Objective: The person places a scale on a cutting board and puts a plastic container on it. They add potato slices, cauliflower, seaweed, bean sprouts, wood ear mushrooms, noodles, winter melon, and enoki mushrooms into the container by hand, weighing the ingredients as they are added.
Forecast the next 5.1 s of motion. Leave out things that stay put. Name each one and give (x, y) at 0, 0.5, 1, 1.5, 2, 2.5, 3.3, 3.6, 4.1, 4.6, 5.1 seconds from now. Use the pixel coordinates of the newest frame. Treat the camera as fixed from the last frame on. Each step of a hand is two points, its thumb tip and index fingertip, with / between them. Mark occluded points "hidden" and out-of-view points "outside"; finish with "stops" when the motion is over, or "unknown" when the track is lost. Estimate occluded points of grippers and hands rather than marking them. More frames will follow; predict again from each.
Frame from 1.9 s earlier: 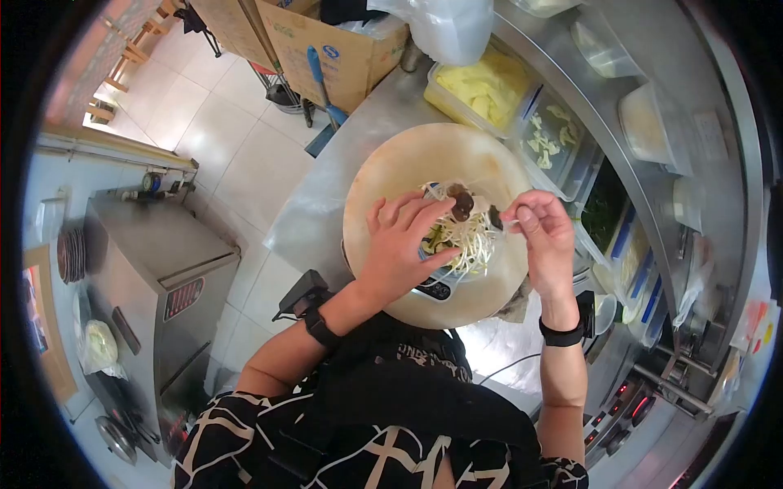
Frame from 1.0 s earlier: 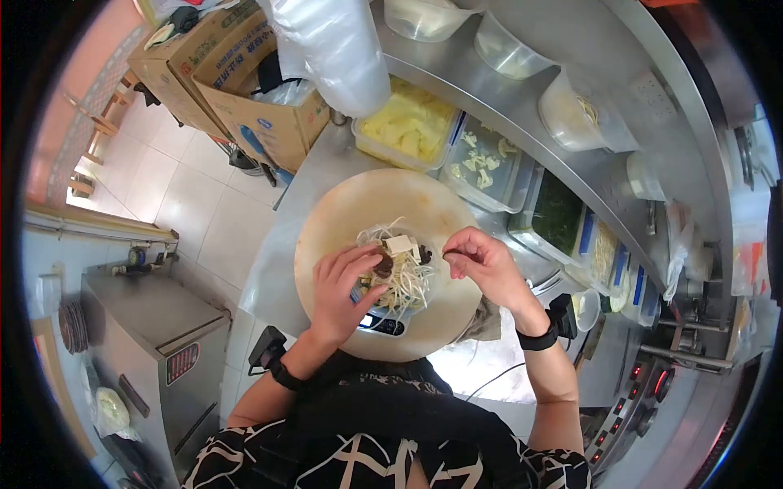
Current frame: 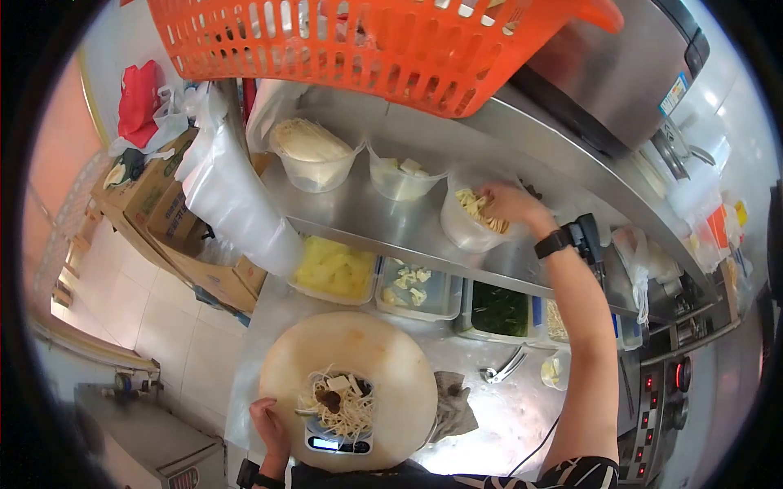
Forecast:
handful of yellow noodles: (482, 208) (525, 174) (460, 336) outside outside (329, 400) (342, 403) stops
few strands of yellow noodles: hidden hidden hidden hidden hidden hidden hidden (486, 205) (519, 187) (360, 392) hidden
left hand: (270, 413)/(271, 405) (268, 412)/(271, 404) (266, 418)/(265, 407) (266, 427)/(264, 417) (268, 425)/(267, 415) (287, 425)/(285, 408) (333, 414)/(335, 389) (311, 410)/(310, 390) (301, 422)/(303, 407) (292, 431)/(289, 414) (315, 424)/(315, 403)
right hand: (483, 213)/(483, 194) (546, 153)/(543, 158) (494, 274)/(466, 280) unknown

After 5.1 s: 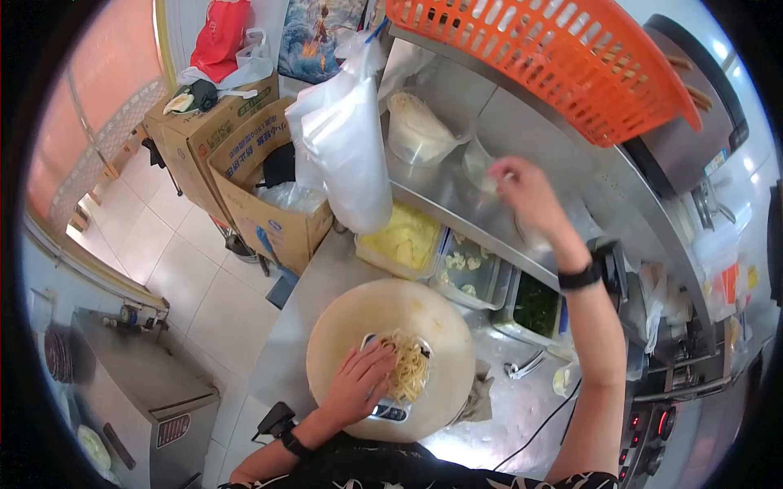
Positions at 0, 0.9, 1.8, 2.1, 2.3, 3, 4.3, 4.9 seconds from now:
pale winter melon slices: hidden hidden hidden hidden hidden hidden (438, 360) (406, 352)
left hand: (381, 381)/(389, 360) (325, 367)/(329, 353) (326, 364)/(331, 355) (326, 364)/(331, 354) (326, 364)/(332, 353) (326, 362)/(333, 353) (408, 378)/(409, 361) (382, 358)/(389, 342)
right hand: (492, 185)/(490, 182) (481, 159)/(478, 155) (478, 171)/(478, 170) (480, 173)/(482, 174) (483, 170)/(484, 171) (478, 174)/(476, 169) (441, 354)/(416, 336) (423, 374)/(425, 340)

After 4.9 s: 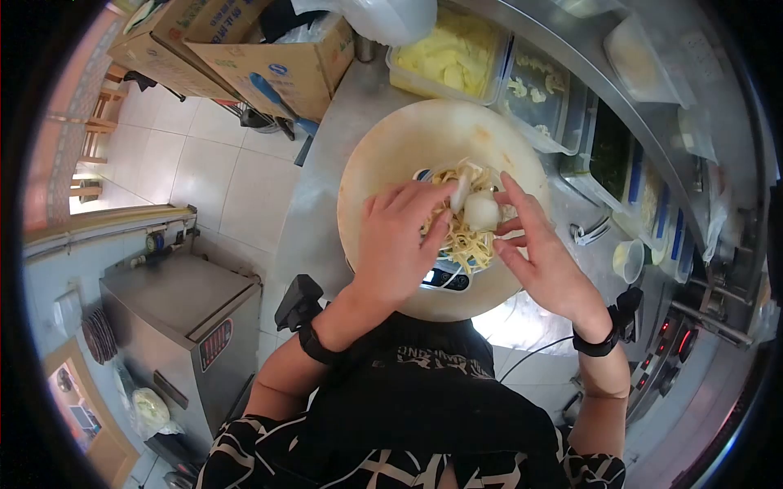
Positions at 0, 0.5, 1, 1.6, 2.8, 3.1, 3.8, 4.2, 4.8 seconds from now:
clear plastic winter melon tub: outside outside outside outside (590, 287) (571, 285) stops
clear plastic noodle tub: (639, 61) (639, 61) (632, 34) (628, 26) stops
left hand: (440, 216)/(450, 190) (455, 235)/(467, 216) (422, 212)/(440, 197) (415, 191)/(434, 175) (395, 246)/(393, 211) (465, 273)/(488, 242) (379, 236)/(378, 214) (383, 237)/(384, 217) (384, 238)/(387, 221)
right hand: (502, 241)/(505, 186) (613, 153)/(610, 135) (653, 47)/(657, 51) outside (581, 330)/(586, 329) (585, 313)/(593, 291) outside outside outside

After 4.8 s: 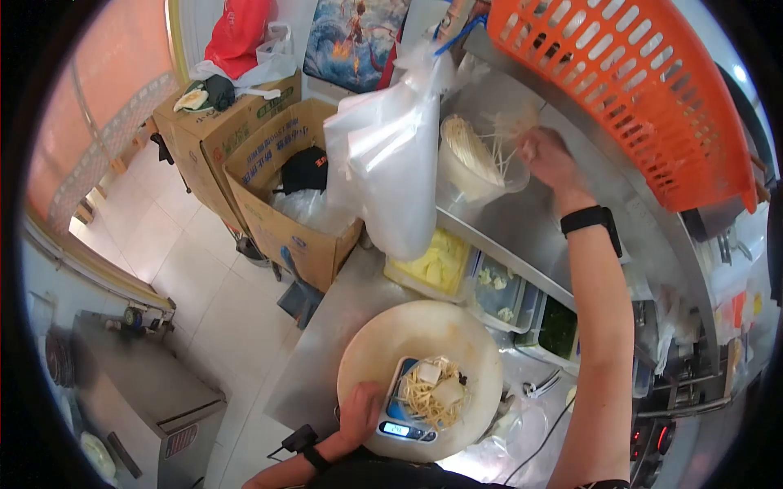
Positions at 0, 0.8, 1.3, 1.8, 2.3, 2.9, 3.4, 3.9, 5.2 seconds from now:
bunch of white enoki mushrooms: (511, 132) (447, 380) (431, 392) (442, 414) (445, 417) (439, 418) (453, 398) (461, 390) (462, 386)
handful of pale vegetable pieces: hidden hidden hidden hidden hidden hidden hidden (428, 408) (522, 384)
left hand: (376, 401)/(380, 391) (388, 398)/(392, 381) (375, 404)/(381, 390) (422, 418)/(437, 411) (437, 414)/(454, 392) (423, 422)/(458, 397) (431, 394)/(464, 386) (439, 390)/(463, 379) (438, 390)/(465, 378)
right hand: (522, 139)/(515, 142) (460, 402)/(464, 377) (443, 419)/(444, 400) (484, 407)/(484, 404) (468, 402)/(469, 396) (470, 374)/(464, 367) (460, 432)/(457, 426) (444, 416)/(441, 414) (531, 392)/(521, 378)

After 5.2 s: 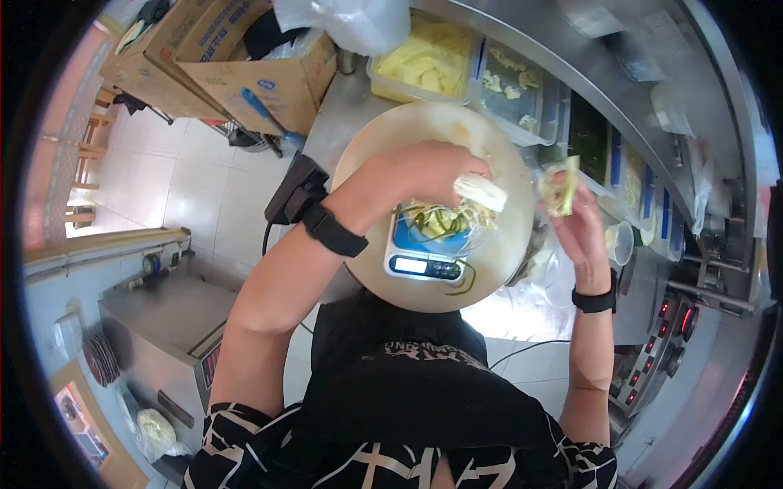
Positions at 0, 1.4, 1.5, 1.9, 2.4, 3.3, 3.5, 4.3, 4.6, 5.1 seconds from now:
bunch of white enoki mushrooms: (480, 192) (490, 186) (490, 183) (488, 182) (491, 179) (488, 182) (489, 181) (472, 192) (467, 210) (446, 216)
yellow potato slices: hidden hidden hidden hidden hidden hidden hidden (473, 222) (505, 215) (433, 204)
left hand: (450, 201)/(483, 183) (454, 196)/(480, 177) (454, 196)/(478, 179) (454, 198)/(478, 178) (454, 198)/(479, 176) (453, 194)/(475, 180) (455, 194)/(473, 181) (449, 214)/(486, 178) (445, 226)/(483, 192) (420, 227)/(408, 216)
right hand: (574, 196)/(556, 178) (459, 225)/(445, 215) (456, 224)/(441, 216) (454, 224)/(446, 224) (455, 235)/(441, 228) (457, 230)/(458, 229) (458, 230)/(460, 228) (492, 225)/(490, 211) (524, 216)/(521, 204) (492, 204)/(486, 189)

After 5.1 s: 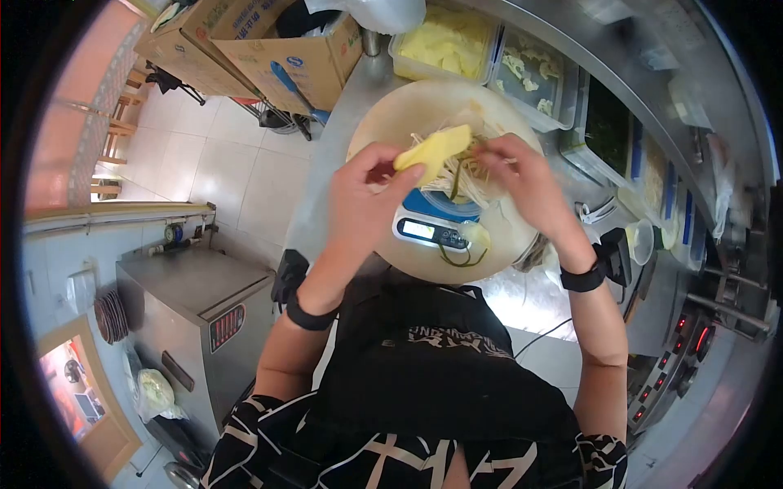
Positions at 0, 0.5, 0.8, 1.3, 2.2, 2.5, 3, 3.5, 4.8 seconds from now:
clear plastic bowl of mixed vegetables: (459, 174) (459, 174) (459, 174) (459, 174) (459, 174) (459, 174) (459, 174) (459, 166) (628, 292)
bunch of white enoki mushrooms: (462, 182) (462, 182) (462, 182) (462, 182) (462, 182) (462, 182) (462, 182) hidden (624, 289)
yellow potato slices: (433, 152) (353, 205) (343, 195) (346, 201) (367, 183) (372, 182) (388, 187) (419, 182) (480, 237)
seaweed strip with pale vegetable piece: (466, 246) (463, 247) (457, 243) (541, 248) (497, 42) hidden hidden hidden hidden
left hand: (420, 172)/(410, 162) (344, 218)/(348, 212) (335, 208)/(340, 204) (338, 210)/(339, 208) (357, 190)/(356, 188) (364, 187)/(362, 182) (377, 192)/(377, 180) (405, 186)/(407, 172) (473, 236)/(473, 219)
right hand: (493, 159)/(488, 146) (475, 250)/(489, 227) (470, 263)/(476, 249) (525, 247)/(534, 239) (512, 52)/(504, 48) (582, 91)/(570, 83) (575, 145)/(581, 121) (446, 195)/(454, 143) (636, 314)/(632, 316)

